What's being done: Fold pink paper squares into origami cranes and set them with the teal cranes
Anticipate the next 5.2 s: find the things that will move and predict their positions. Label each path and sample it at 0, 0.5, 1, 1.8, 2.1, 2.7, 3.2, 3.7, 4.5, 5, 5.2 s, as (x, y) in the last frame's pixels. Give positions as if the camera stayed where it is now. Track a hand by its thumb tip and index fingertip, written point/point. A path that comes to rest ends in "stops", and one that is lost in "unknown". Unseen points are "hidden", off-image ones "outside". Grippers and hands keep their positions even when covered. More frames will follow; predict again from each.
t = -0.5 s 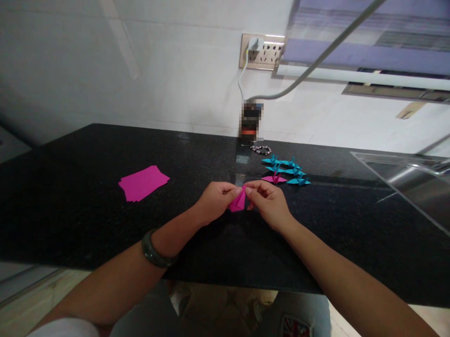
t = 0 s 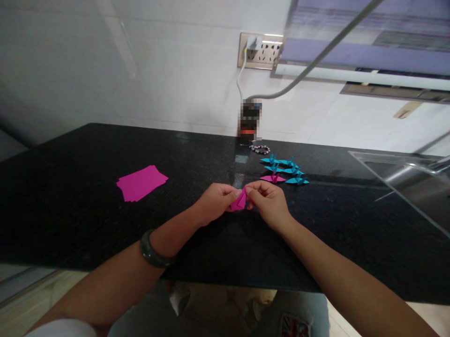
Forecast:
left hand: (244, 192)/(245, 203) (244, 197)/(247, 204) (246, 199)/(247, 206) (244, 199)/(246, 205) (243, 197)/(244, 206) (243, 199)/(245, 207) (242, 199)/(243, 207) (244, 200)/(246, 207) (244, 198)/(246, 206) (247, 200)/(251, 202) (246, 204)/(257, 196)
right hand: (247, 189)/(245, 191) (248, 190)/(246, 191) (246, 190)/(245, 192) (248, 188)/(244, 193) (241, 195)/(243, 193) (242, 193)/(243, 195) (242, 193)/(243, 195) (245, 190)/(244, 196) (246, 187)/(247, 197) (248, 187)/(251, 196) (253, 183)/(255, 193)

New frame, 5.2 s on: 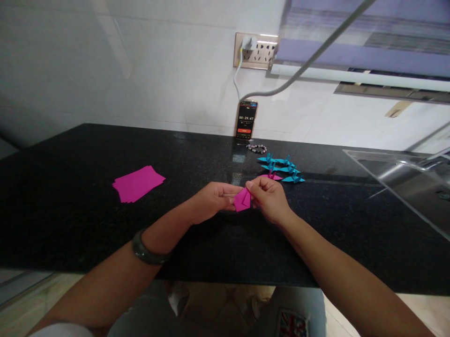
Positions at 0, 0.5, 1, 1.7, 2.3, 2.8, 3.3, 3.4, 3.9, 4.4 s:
left hand: (243, 203)/(254, 195) (242, 198)/(241, 204) (243, 200)/(244, 201) (245, 205)/(242, 211) (246, 205)/(246, 211) (245, 199)/(245, 206) (238, 191)/(236, 192) (239, 193)/(235, 190) (240, 191)/(239, 191) (240, 190)/(238, 187)
right hand: (249, 182)/(252, 191) (244, 186)/(245, 192) (241, 191)/(248, 197) (236, 198)/(241, 199) (254, 176)/(246, 192) (246, 184)/(247, 198) (245, 190)/(246, 194) (246, 187)/(247, 190) (243, 192)/(245, 193) (242, 191)/(242, 189)

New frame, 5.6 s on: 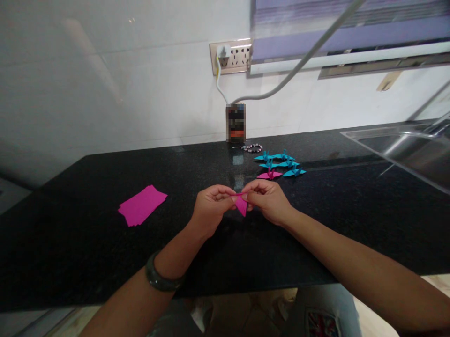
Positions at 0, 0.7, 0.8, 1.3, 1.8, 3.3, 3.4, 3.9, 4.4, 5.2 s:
left hand: (239, 199)/(236, 195) (239, 197)/(240, 197) (240, 197)/(240, 196) (239, 197)/(240, 198) (241, 195)/(243, 195) (241, 199)/(238, 206) (241, 199)/(238, 206) (237, 195)/(236, 208) (241, 201)/(244, 205) (239, 198)/(237, 190)

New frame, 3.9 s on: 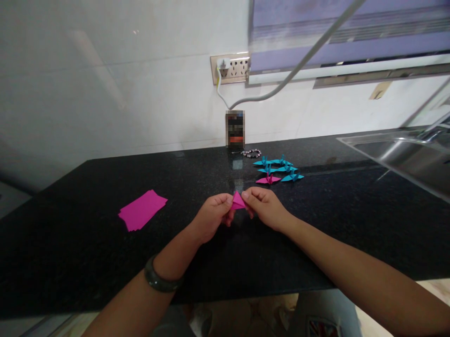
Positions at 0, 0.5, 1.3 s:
left hand: (236, 200)/(234, 212) (240, 206)/(243, 210) (238, 203)/(236, 195)
right hand: (244, 194)/(244, 203) (242, 205)/(243, 203) (240, 201)/(240, 199)

